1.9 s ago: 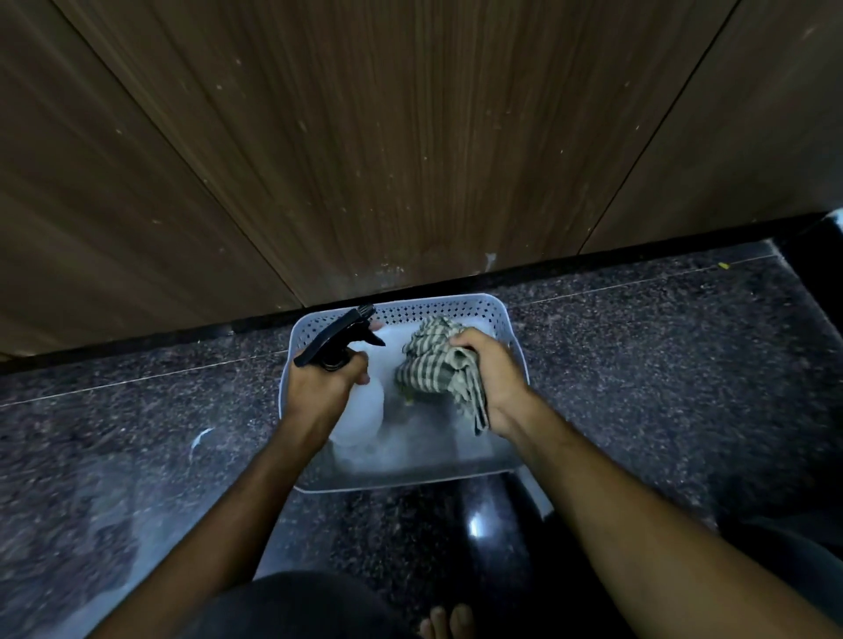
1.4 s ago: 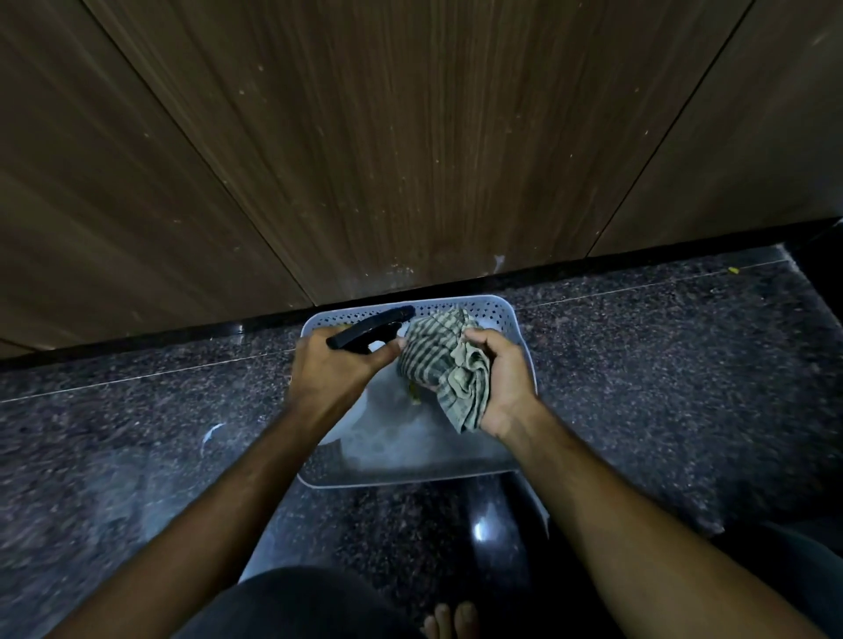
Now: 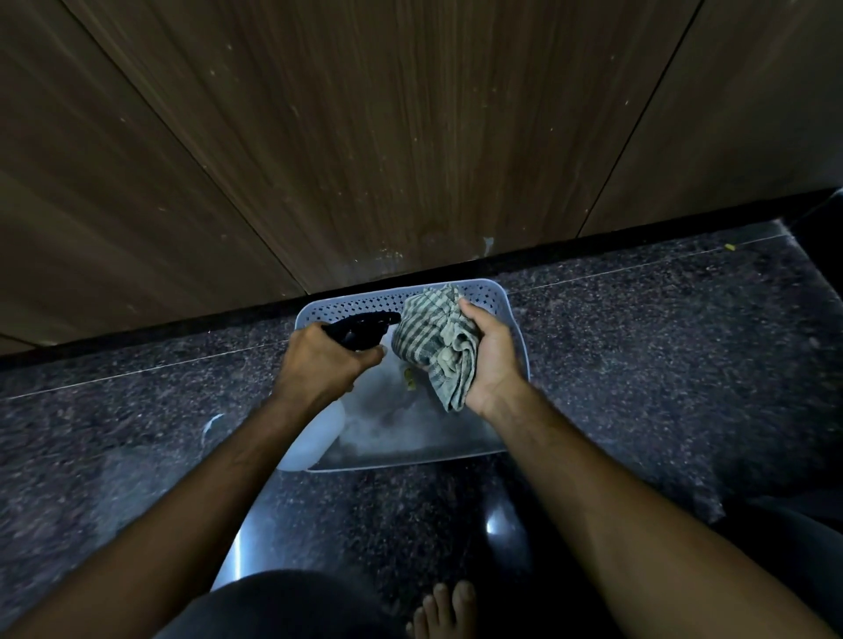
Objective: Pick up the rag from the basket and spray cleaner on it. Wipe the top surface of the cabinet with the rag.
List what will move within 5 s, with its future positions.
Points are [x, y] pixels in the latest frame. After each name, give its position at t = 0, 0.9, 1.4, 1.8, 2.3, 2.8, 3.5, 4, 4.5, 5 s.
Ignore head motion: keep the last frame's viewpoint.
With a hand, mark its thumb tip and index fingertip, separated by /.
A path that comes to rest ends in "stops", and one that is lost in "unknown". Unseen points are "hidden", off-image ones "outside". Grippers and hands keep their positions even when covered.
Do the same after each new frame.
green checkered rag: [439, 341] [435, 343] [436, 343] [436, 343] [460, 332] [488, 330] [661, 241] hidden hidden hidden
white spray bottle with black trigger: [324, 391] [324, 387] [325, 386] [324, 389] [363, 363] [390, 366] [385, 360] hidden hidden hidden
left hand: [385, 348]/[364, 347] [385, 341]/[372, 348] [389, 342]/[371, 354] [379, 349]/[363, 352] [388, 327]/[388, 318] [402, 333]/[400, 317] [478, 373]/[489, 382] outside unknown
right hand: [452, 304]/[422, 315] [449, 303]/[418, 316] [448, 304]/[416, 320] [453, 305]/[420, 319] [478, 296]/[449, 300] [507, 293]/[473, 295] [728, 187]/[650, 179] unknown

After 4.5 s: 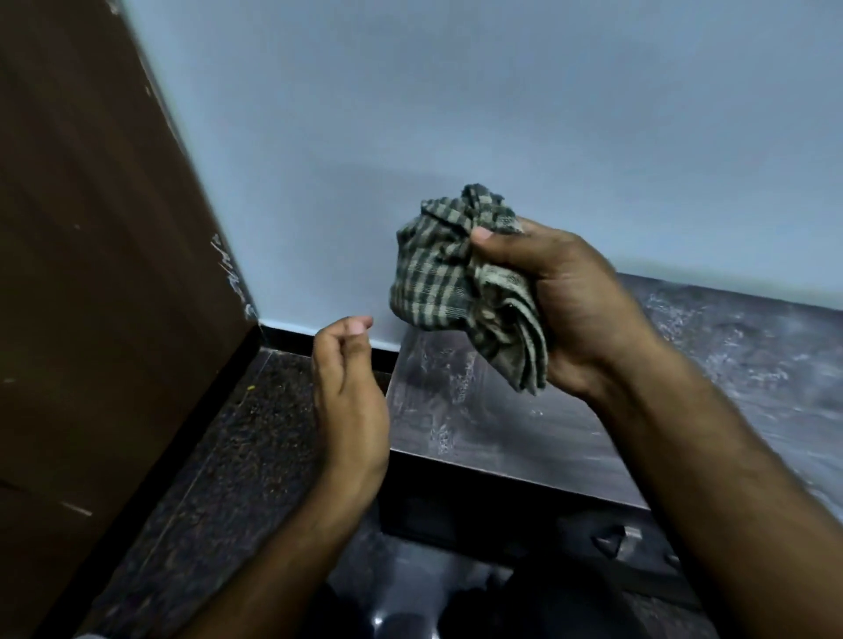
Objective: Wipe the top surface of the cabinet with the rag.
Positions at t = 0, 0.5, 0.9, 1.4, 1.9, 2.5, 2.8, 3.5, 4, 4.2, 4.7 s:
green checkered rag: [468, 279] [548, 310] [518, 319] [474, 318] [467, 311] [417, 339] [415, 340] [407, 368] [405, 381] [402, 366] [408, 384]
left hand: [352, 329]/[368, 320] [343, 338]/[360, 329] [329, 337]/[353, 325] [358, 354]/[385, 349] [363, 347]/[391, 347] [387, 359]/[393, 355] [375, 358]/[390, 381] [335, 355]/[363, 346] [320, 347]/[356, 345] [311, 351]/[354, 344] [309, 357]/[345, 343]
right hand: [473, 248]/[442, 235] [556, 284]/[535, 269] [519, 303]/[504, 287] [478, 310]/[462, 293] [472, 305]/[458, 290] [415, 378]/[411, 348] [396, 374]/[407, 357] [400, 397]/[405, 383] [398, 411]/[398, 400] [392, 396]/[399, 389] [397, 425]/[397, 409]

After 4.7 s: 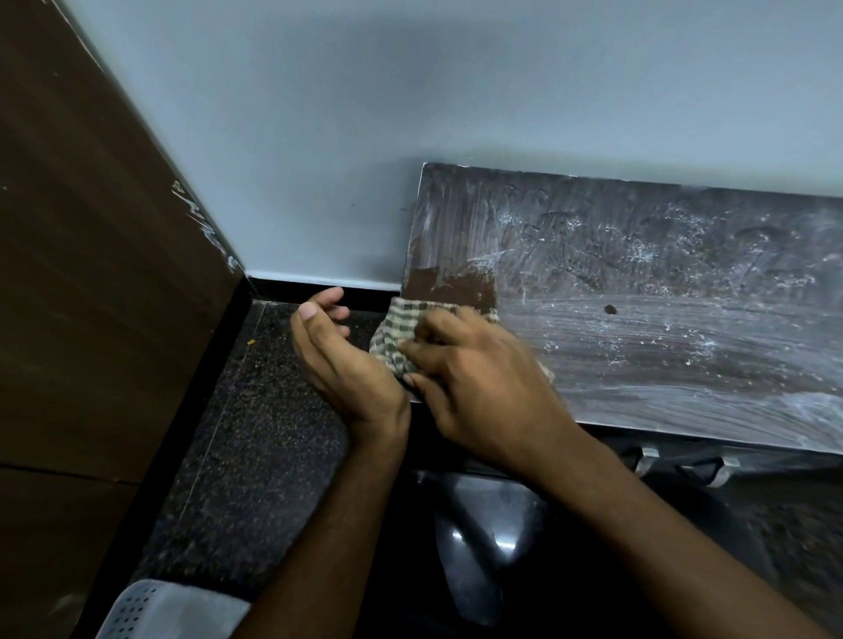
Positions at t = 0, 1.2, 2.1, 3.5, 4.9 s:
green checkered rag: [415, 333] [422, 276] [424, 219] [429, 168] [435, 350]
left hand: [303, 317]/[340, 296] [361, 263]/[387, 268] [390, 229]/[399, 255] [392, 252]/[406, 233] [401, 253]/[413, 251]
right hand: [408, 378]/[405, 360] [417, 300]/[419, 293] [419, 237]/[432, 245] [424, 178]/[433, 180] [413, 393]/[404, 367]

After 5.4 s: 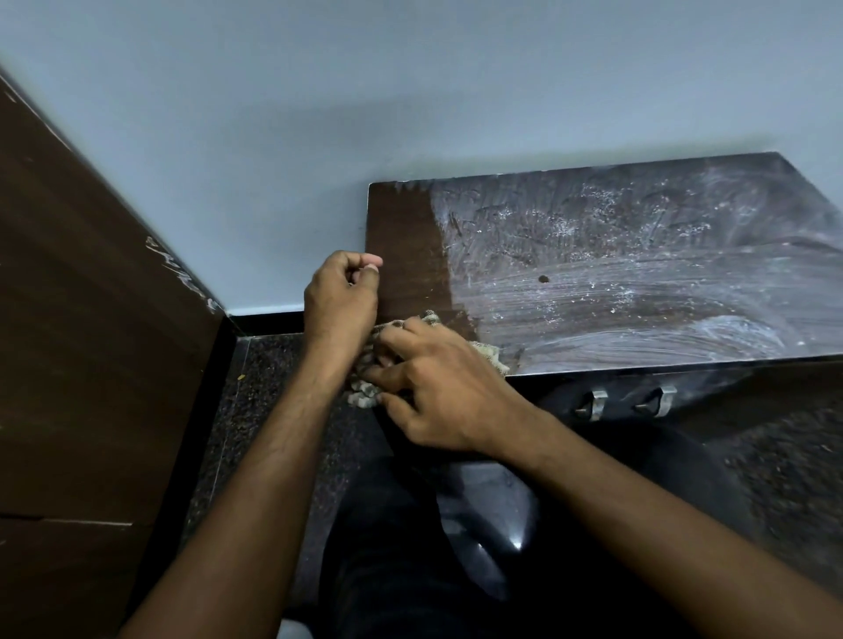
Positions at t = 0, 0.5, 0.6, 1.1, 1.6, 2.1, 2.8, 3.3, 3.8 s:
green checkered rag: [395, 356] [423, 355] [446, 340] [428, 316] [425, 292] [442, 269] [448, 246] [435, 228] [427, 197]
left hand: [365, 264]/[379, 258] [390, 269]/[402, 267] [392, 269]/[404, 268] [365, 260]/[378, 256] [374, 255]/[387, 256] [389, 259]/[395, 261] [395, 228]/[402, 229] [391, 227]/[396, 222] [386, 208]/[393, 207]
right hand: [379, 399]/[375, 389] [425, 391]/[416, 376] [457, 371]/[445, 351] [437, 340]/[428, 324] [425, 314]/[421, 301] [438, 286]/[442, 278] [444, 265]/[450, 263] [434, 243]/[440, 244] [426, 212]/[435, 216]

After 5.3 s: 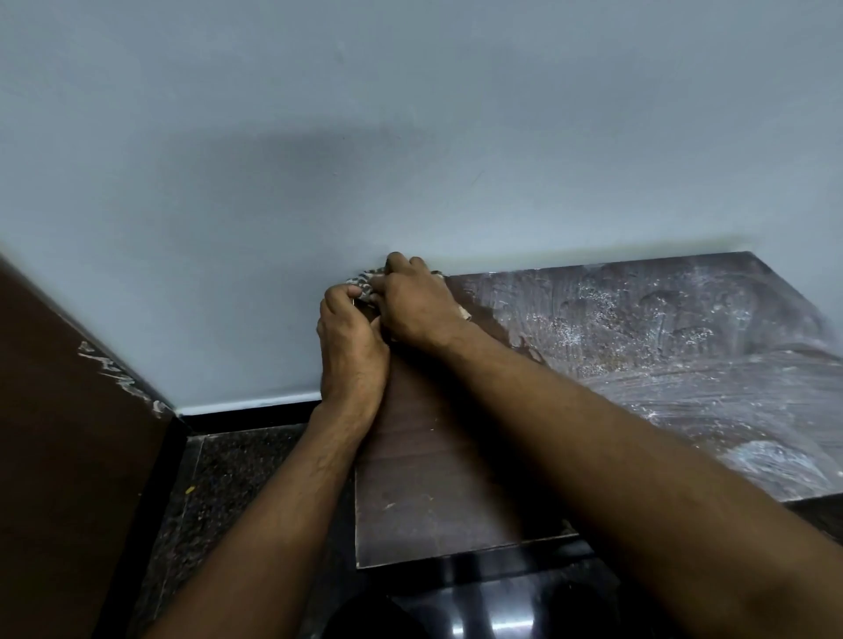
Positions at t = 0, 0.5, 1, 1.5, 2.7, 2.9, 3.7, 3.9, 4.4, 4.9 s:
green checkered rag: [375, 287] [430, 282] [463, 278] [480, 277] [518, 373] [526, 383] [548, 425] [545, 416] [551, 429] [554, 436]
left hand: [379, 315]/[359, 291] [405, 315]/[402, 293] [441, 307]/[434, 289] [447, 320]/[446, 287] [480, 355]/[484, 338] [482, 353]/[494, 344] [497, 366]/[504, 364] [509, 369]/[514, 371] [528, 376]/[530, 379] [539, 385]/[535, 391]
right hand: [375, 300]/[377, 291] [434, 290]/[436, 289] [472, 292]/[471, 289] [480, 285]/[485, 287] [524, 395]/[518, 381] [530, 411]/[527, 391] [556, 459]/[545, 437] [554, 441]/[542, 418] [560, 459]/[551, 434] [564, 470]/[554, 445]

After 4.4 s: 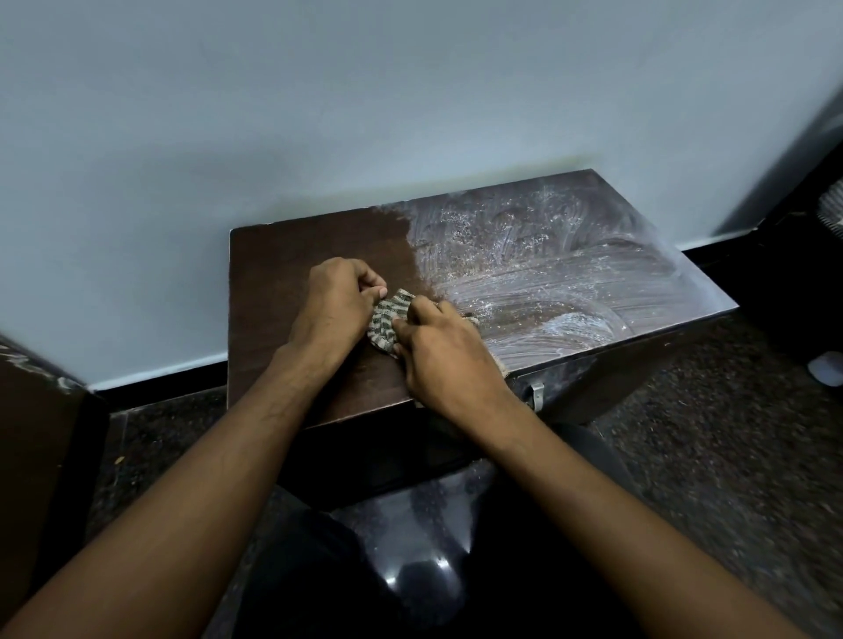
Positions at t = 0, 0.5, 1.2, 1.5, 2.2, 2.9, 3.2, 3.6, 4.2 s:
green checkered rag: [394, 323] [396, 328] [419, 346] [437, 345] [472, 329] [472, 314] [439, 289] [426, 276] [405, 230]
left hand: [382, 287]/[384, 289] [387, 291]/[386, 297] [408, 305]/[408, 308] [425, 306]/[424, 311] [446, 305]/[442, 308] [433, 299]/[433, 305] [412, 290]/[412, 292] [392, 274]/[392, 270] [380, 252]/[383, 253]
right hand: [401, 345]/[397, 328] [404, 353]/[400, 337] [426, 371]/[423, 350] [443, 374]/[442, 357] [474, 350]/[477, 341] [472, 336]/[476, 328] [444, 300]/[444, 297] [430, 287]/[429, 286] [410, 241]/[414, 238]

